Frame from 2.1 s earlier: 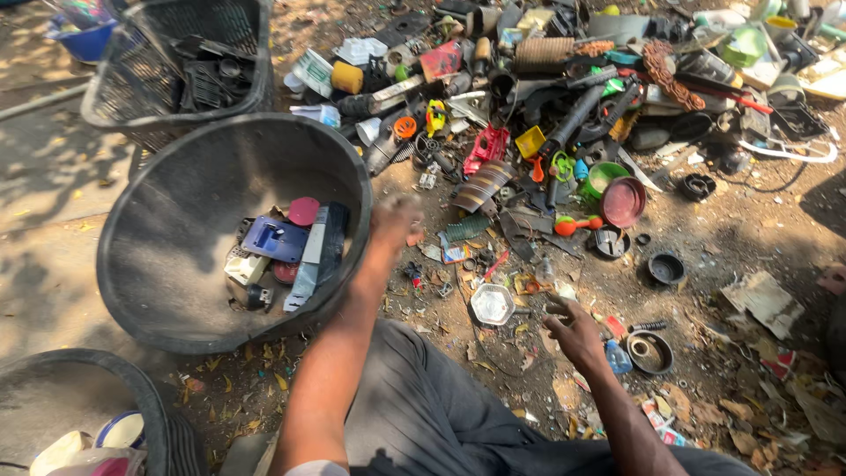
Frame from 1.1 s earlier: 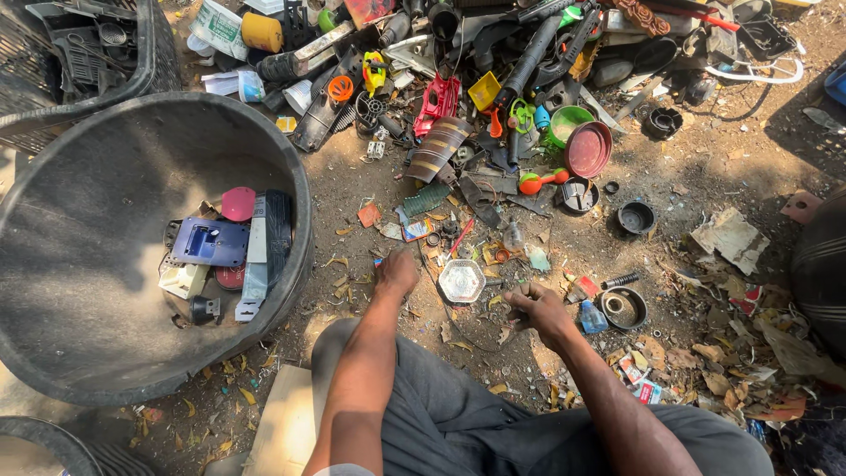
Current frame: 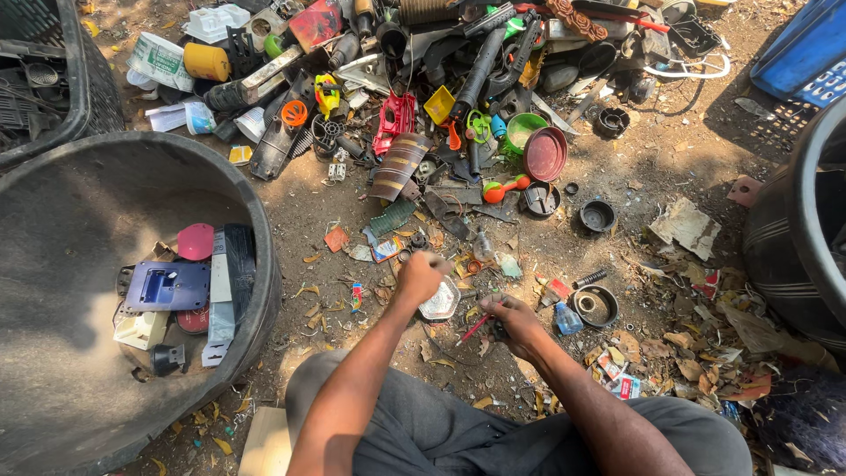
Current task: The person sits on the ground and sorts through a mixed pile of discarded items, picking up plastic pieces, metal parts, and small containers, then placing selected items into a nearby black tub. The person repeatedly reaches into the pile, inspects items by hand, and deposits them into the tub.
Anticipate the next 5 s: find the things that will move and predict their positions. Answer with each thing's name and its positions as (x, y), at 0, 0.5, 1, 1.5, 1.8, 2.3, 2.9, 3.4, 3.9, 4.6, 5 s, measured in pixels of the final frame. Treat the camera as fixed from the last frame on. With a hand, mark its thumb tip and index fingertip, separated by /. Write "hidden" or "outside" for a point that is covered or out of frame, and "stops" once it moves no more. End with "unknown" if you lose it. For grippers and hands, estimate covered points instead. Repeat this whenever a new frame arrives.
clear hexagonal lid: (439, 300) (439, 300) (439, 300) (439, 300) (439, 300) (439, 300) (442, 319) (636, 417) outside hidden hidden
red pen: (475, 327) (476, 314) (477, 303) (345, 312) (264, 317) (125, 327) stops
bunch of small dark scraps: (498, 329) (508, 323) (509, 309) (487, 323) (463, 287) (116, 285) hidden hidden hidden hidden hidden
small blue bottle: (567, 319) (567, 319) (567, 319) (567, 319) (567, 319) (567, 319) (567, 319) (567, 319) (527, 308) (459, 305) (463, 303)
small clear bottle with red cap: (554, 291) (554, 291) (554, 291) (554, 291) (554, 291) (554, 291) (554, 291) (554, 291) (536, 291) (535, 286) (506, 284)
small beige cap: (587, 304) (587, 304) (587, 304) (587, 304) (587, 304) (587, 304) (587, 304) (587, 304) (587, 304) (567, 299) (491, 292)
left hand: (445, 266)/(437, 261) (505, 307)/(499, 308) (437, 211)/(434, 216) (485, 319)/(480, 304) (343, 291)/(341, 292) (361, 272)/(364, 273) (438, 302)/(442, 291) (455, 307)/(454, 299) (455, 286)/(457, 279) (464, 291)/(468, 276) (464, 291)/(470, 271)
right hand: (485, 301)/(483, 303) (517, 281)/(500, 292) (512, 280)/(508, 283) (487, 311)/(479, 314) (447, 274)/(437, 278) (446, 293)/(453, 292) (463, 310)/(468, 291) (690, 386)/(692, 368) (522, 322)/(533, 311) (579, 296)/(585, 287) (526, 283)/(537, 271)

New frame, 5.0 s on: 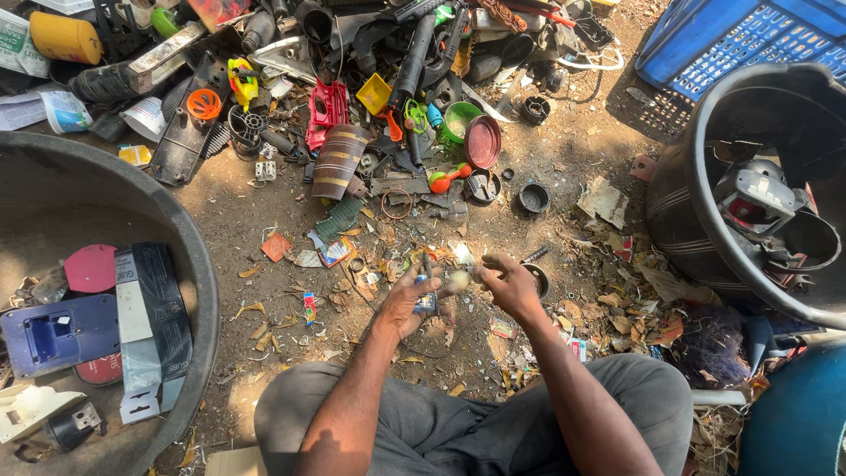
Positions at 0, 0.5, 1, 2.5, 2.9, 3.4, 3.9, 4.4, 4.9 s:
small blue bottle: (424, 296) (406, 287) hidden (97, 409) stops
small clear bottle with red cap: (462, 272) (427, 275) (388, 278) (131, 372) stops
small orange cap: hidden (424, 254) hidden (445, 284) hidden hidden hidden (406, 329) (404, 310)
left hand: (436, 285)/(433, 263) (415, 272)/(410, 252) (350, 267)/(359, 265) (382, 294)/(380, 293) (404, 307)/(397, 299) (429, 347)/(419, 343) (423, 324)/(412, 334) (422, 331)/(413, 323) (405, 319)/(396, 312)
right hand: (488, 268)/(494, 255) (446, 235)/(443, 217) (364, 293)/(372, 267) (437, 283)/(435, 272) (438, 312)/(437, 302) (453, 365)/(453, 337) (465, 353)/(465, 334) (466, 323)/(460, 288) (465, 328)/(453, 298)

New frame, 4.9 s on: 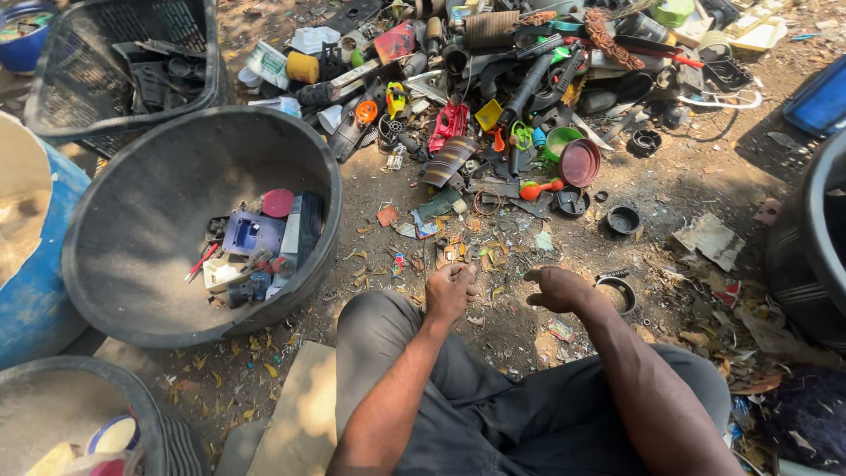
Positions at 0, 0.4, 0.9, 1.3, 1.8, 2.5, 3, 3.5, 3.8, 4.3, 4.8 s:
curved plastic sheet, brown striped with grey back: (447, 161) (447, 161) (447, 161) (456, 148) (494, 202) (467, 260) (442, 245) (462, 247) (437, 244) (449, 276) (497, 276)
round black metal-centred part: hidden hidden hidden hidden hidden (486, 205) (482, 198) (533, 244) (564, 246) (553, 263) (507, 275)
red plastic toy gun shell: (448, 126) (448, 126) (448, 126) (448, 126) (463, 173) (460, 184) stops
green dumbbell rattle: hidden hidden hidden (525, 172) (549, 185) (557, 197) stops
left hand: (474, 267)/(470, 265) (493, 256)/(483, 248) (451, 251)/(451, 248) (441, 233)/(437, 238) (445, 235)/(446, 239) (464, 252)/(467, 251) (439, 241)/(439, 247) (459, 241)/(452, 246) (438, 247)/(435, 250) (441, 278)/(435, 278) (483, 282)/(486, 281)
right hand: (525, 300)/(522, 275) (528, 305)/(524, 280) (511, 301)/(509, 279) (446, 197)/(442, 162) (499, 199)/(490, 183) (495, 286)/(488, 289) (497, 202)/(509, 199) (552, 258)/(565, 245) (579, 261)/(580, 255) (569, 268)/(569, 261) (522, 284)/(527, 275)

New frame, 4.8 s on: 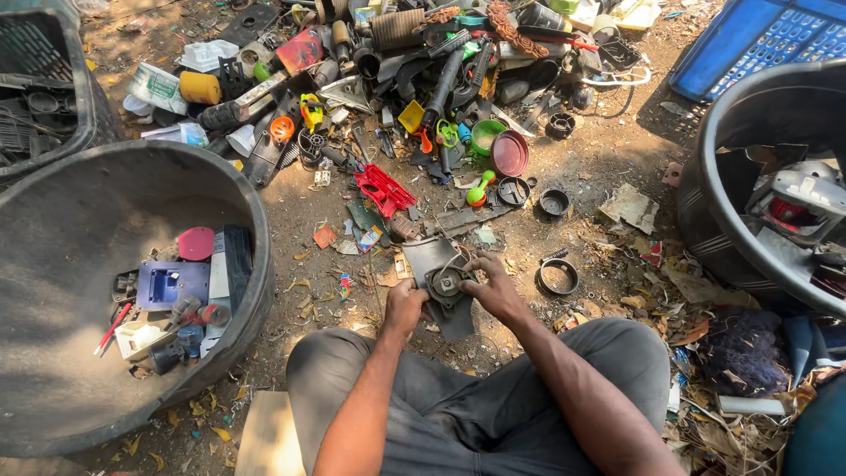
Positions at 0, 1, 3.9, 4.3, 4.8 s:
red plastic toy gun shell: (385, 189) (385, 189) (385, 189) (381, 191) (369, 254)
left hand: (427, 291)/(430, 289) (428, 278)/(432, 278) (368, 256)/(369, 252) (356, 252)/(357, 251) (362, 246)/(367, 242)
right hand: (465, 285)/(467, 275) (619, 269)/(631, 257) (640, 299)/(653, 265) (379, 214)/(388, 211) (461, 176)/(478, 170)

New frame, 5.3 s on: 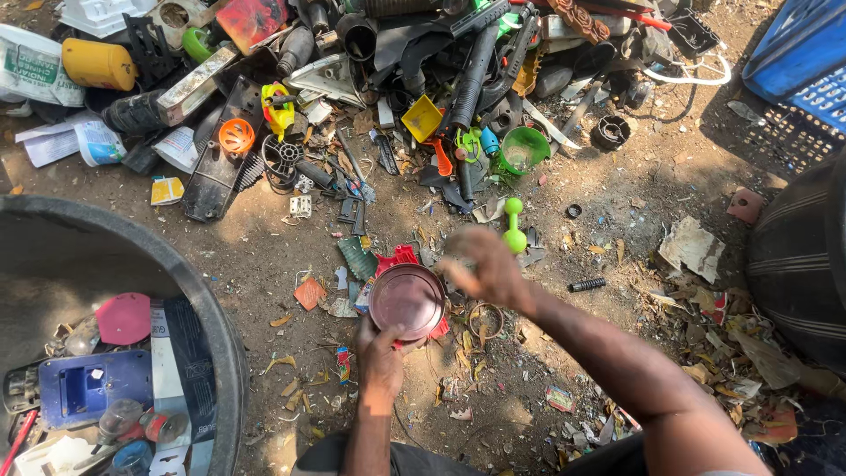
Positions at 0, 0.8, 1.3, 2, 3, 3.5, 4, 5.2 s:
red plastic toy gun shell: (399, 271) (409, 269) (419, 295) (448, 335) (30, 429) stops
dusty pink round lid: (406, 301) (404, 312) (511, 366) (449, 445) outside hidden hidden hidden
green plastic bowl: (524, 151) (441, 284) (436, 298) (429, 317) outside stops
brown cylindrical socket part: (418, 290) (418, 290) (418, 290) (418, 290) (418, 290) (418, 290) (418, 284) (472, 349)
left hand: (399, 325)/(391, 300) (414, 323)/(407, 289) (411, 334)/(398, 310) (418, 370)/(400, 345) (332, 465)/(336, 437) outside (386, 325)/(387, 319) (437, 364)/(420, 343)
right hand: (451, 264)/(454, 247) (434, 350)/(430, 333) (545, 340)/(530, 337) (496, 417)/(488, 414) (503, 368)/(502, 357) (451, 353)/(453, 331) (442, 287)/(436, 283) (493, 354)/(494, 367)

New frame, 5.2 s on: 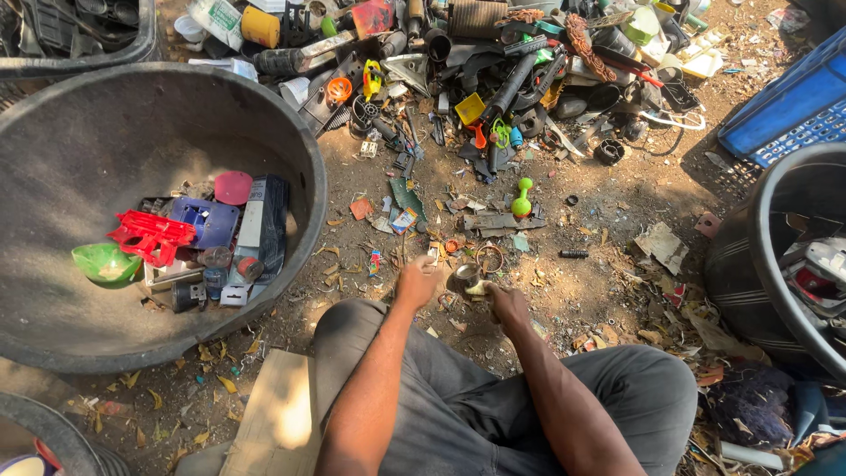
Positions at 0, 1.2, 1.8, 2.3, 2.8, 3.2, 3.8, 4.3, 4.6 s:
brown cylindrical socket part: (471, 280) (466, 290) (474, 286) (468, 290) (420, 320) hidden hidden hidden hidden
flat grey broken strip: (504, 222) (504, 222) (504, 222) (504, 222) (504, 222) (504, 222) (504, 222) (504, 222) (479, 219)
left hand: (443, 272)/(433, 258) (461, 270)/(451, 271) (461, 283)/(465, 273) (464, 283)/(457, 276) (428, 344)/(418, 307) outside (376, 250)/(371, 241) (408, 243)/(407, 245) (429, 242)/(433, 248)
right hand: (487, 286)/(485, 299) (473, 275)/(463, 269) (476, 268)/(455, 261) (473, 267)/(469, 263) (491, 258)/(484, 256) (477, 260)/(477, 256) (425, 340)/(413, 317) (470, 262)/(477, 251) (464, 235)/(470, 207)

